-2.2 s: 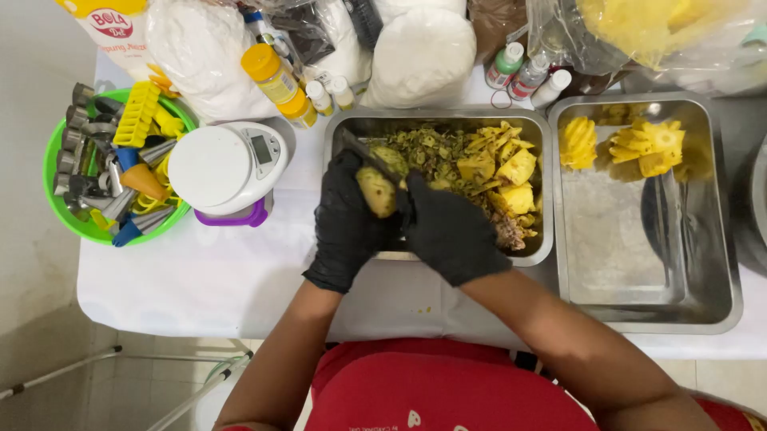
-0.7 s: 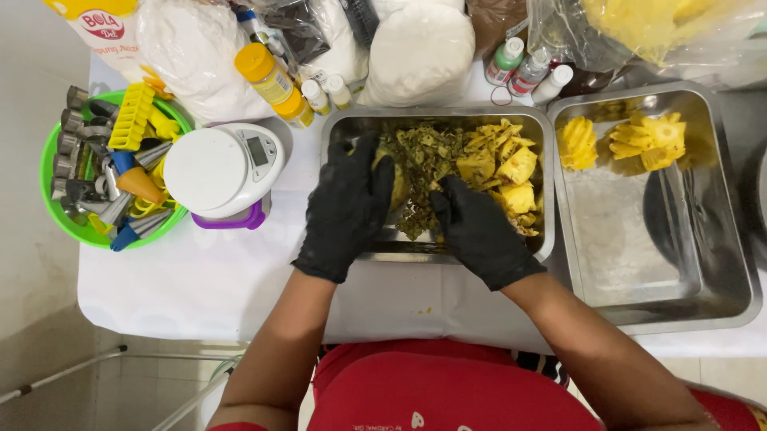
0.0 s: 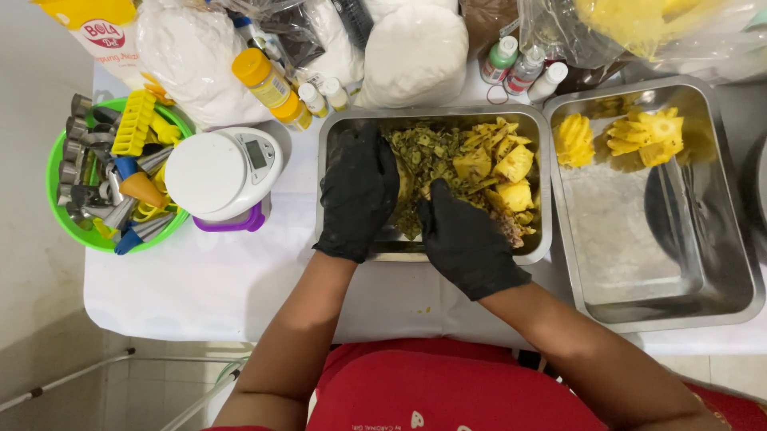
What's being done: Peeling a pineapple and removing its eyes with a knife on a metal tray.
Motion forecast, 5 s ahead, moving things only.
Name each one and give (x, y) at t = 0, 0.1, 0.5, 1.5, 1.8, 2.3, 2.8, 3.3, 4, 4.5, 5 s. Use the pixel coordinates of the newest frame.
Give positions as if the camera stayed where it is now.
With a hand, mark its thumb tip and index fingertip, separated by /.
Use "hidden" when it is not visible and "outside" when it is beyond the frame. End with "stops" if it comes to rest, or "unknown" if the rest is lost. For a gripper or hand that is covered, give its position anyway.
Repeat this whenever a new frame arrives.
knife with wooden handle: (419, 186) (414, 179) (425, 192) (422, 185) (427, 190) (428, 193) (431, 191) (425, 196) (425, 198) (424, 191) (451, 167)
left hand: (400, 130)/(373, 123) (401, 128)/(374, 119) (399, 130)/(372, 120) (400, 134)/(371, 119) (401, 132)/(370, 117) (399, 136)/(369, 118) (391, 134)/(364, 122) (386, 153)/(366, 121) (386, 142)/(367, 118) (384, 146)/(363, 124) (406, 157)/(408, 118)
right hand: (428, 212)/(435, 169) (424, 215)/(430, 171) (421, 210)/(439, 185) (421, 214)/(431, 192) (429, 217)/(439, 195) (432, 218)/(441, 194) (434, 215)/(448, 185) (432, 233)/(444, 184) (433, 228)/(443, 192) (439, 234)/(443, 194) (483, 211)/(477, 175)

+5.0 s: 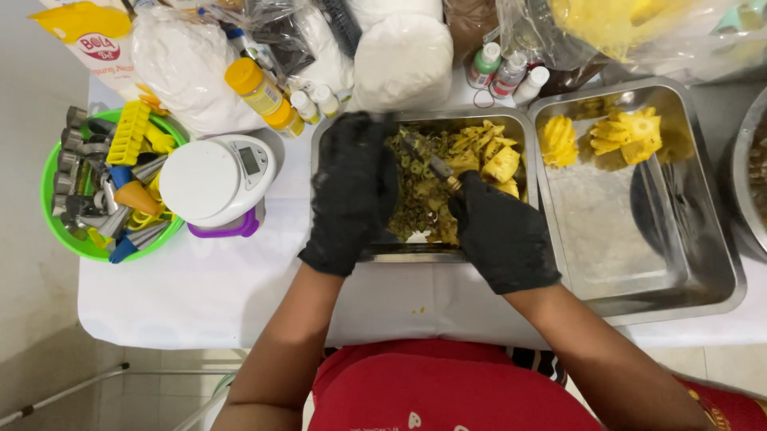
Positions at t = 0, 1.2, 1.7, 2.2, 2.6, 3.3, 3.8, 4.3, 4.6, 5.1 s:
small green-yellow pineapple: hidden (359, 205) (365, 198) (367, 196) (366, 196) (368, 197) (368, 197) (363, 193) (362, 193) (358, 187)
knife with wooden handle: (439, 166) (453, 179) (410, 178) (388, 193) (390, 193) (378, 171) (392, 169) (418, 139) (441, 151) (385, 177)
left hand: (395, 158)/(396, 120) (379, 240)/(354, 169) (391, 230)/(345, 169) (392, 232)/(344, 167) (392, 232)/(343, 165) (389, 226)/(347, 166) (387, 223)/(347, 170) (388, 224)/(335, 168) (388, 225)/(332, 168) (386, 210)/(333, 161)
right hand: (472, 209)/(465, 173) (475, 219)/(483, 184) (421, 208)/(428, 179) (405, 225)/(411, 194) (405, 221)/(415, 202) (392, 201)/(402, 169) (404, 200)/(414, 169) (436, 188)/(448, 148) (436, 198)/(443, 162) (410, 226)/(410, 202)

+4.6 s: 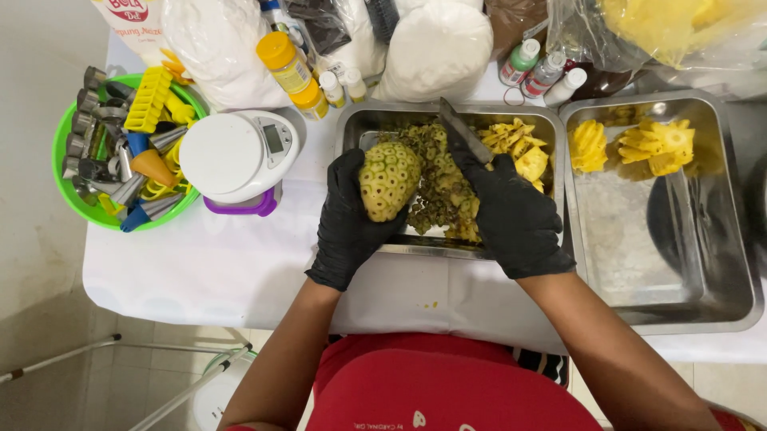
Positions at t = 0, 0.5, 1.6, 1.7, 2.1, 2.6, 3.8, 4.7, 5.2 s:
knife with wooden handle: (475, 145) (413, 167) (409, 175) (404, 172) (409, 169) (412, 162) (466, 144) (413, 173) (404, 168)
right hand: (464, 192)/(475, 156) (435, 219)/(436, 194) (432, 222)/(440, 182) (425, 224)/(423, 188) (421, 212)/(428, 198) (428, 214)/(425, 171) (473, 186)/(486, 149) (435, 218)/(435, 171) (424, 211)/(424, 167)

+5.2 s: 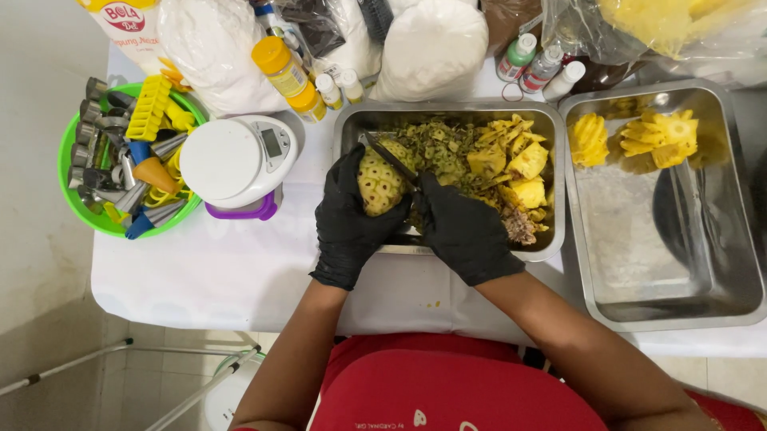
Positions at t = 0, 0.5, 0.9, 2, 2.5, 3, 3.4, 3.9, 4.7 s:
knife with wooden handle: (401, 169) (391, 151) (406, 170) (412, 164) (418, 169) (393, 175) (404, 181) (399, 176) (443, 142)
right hand: (422, 212)/(421, 167) (408, 193)/(422, 157) (432, 210)/(437, 168) (420, 196)/(431, 170) (430, 199)/(442, 163) (416, 201)/(438, 157) (422, 223)/(431, 182) (417, 217)/(428, 175) (459, 181)/(471, 144)

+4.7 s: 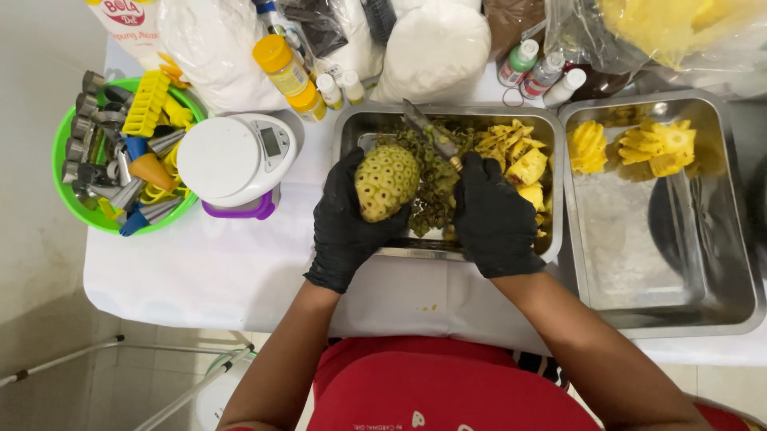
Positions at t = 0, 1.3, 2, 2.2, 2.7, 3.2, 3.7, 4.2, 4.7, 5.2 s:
small green-yellow pineapple: (386, 182) (394, 183) (390, 178) (388, 171) (386, 172) (391, 173) (391, 172) (398, 172) stops
knife with wooden handle: (443, 145) (432, 150) (420, 144) (409, 170) (405, 182) (397, 184) (409, 168) (407, 154) (416, 161) (418, 160)
left hand: (413, 213)/(361, 153) (384, 179)/(367, 156) (420, 208)/(360, 145) (421, 190)/(359, 136) (430, 199)/(353, 135) (428, 207)/(354, 144) (418, 210)/(368, 134) (390, 149)/(366, 121) (389, 144)/(367, 118) (388, 147)/(373, 118)
right hand: (458, 185)/(471, 148) (443, 200)/(449, 164) (427, 194)/(439, 146) (438, 207)/(442, 160) (426, 228)/(432, 177) (418, 222)/(421, 170) (426, 203)/(425, 167) (430, 199)/(441, 156) (415, 192)/(428, 152) (418, 178)/(432, 148)

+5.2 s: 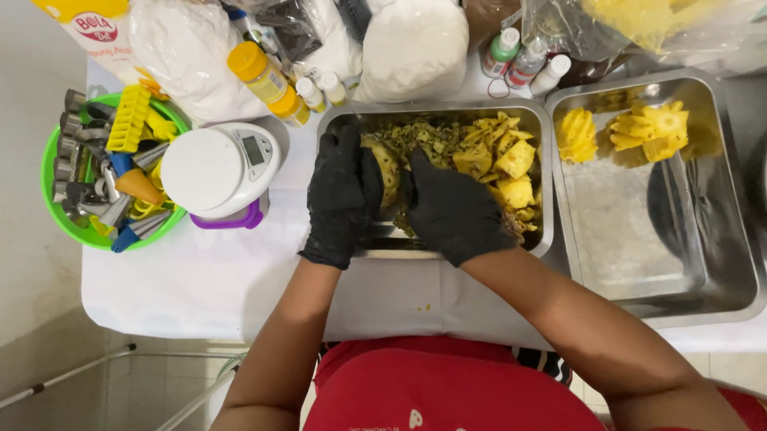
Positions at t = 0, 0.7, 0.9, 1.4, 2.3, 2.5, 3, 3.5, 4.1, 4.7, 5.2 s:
small green-yellow pineapple: (383, 171) (385, 173) (385, 173) (386, 174) (355, 160) (386, 179) stops
knife with wooden handle: (400, 162) (414, 177) (411, 168) (415, 175) (532, 170) (495, 162) (403, 180) (399, 174) (414, 188) (410, 177) (420, 188)
left hand: (371, 149)/(355, 120) (371, 150)/(354, 121) (374, 144)/(357, 113) (370, 141)/(345, 113) (425, 193)/(428, 132) (398, 203)/(390, 130) (370, 148)/(344, 120) (366, 146)/(342, 119) (370, 146)/(348, 114) stops
right hand: (400, 180)/(415, 149) (415, 195)/(427, 167) (406, 186)/(421, 156) (414, 188)/(423, 170) (566, 195)/(573, 202) (515, 200)/(522, 188) (421, 217)/(435, 172) (415, 208)/(420, 162) (426, 219)/(433, 183) (418, 201)/(421, 166) (424, 218)/(430, 178)

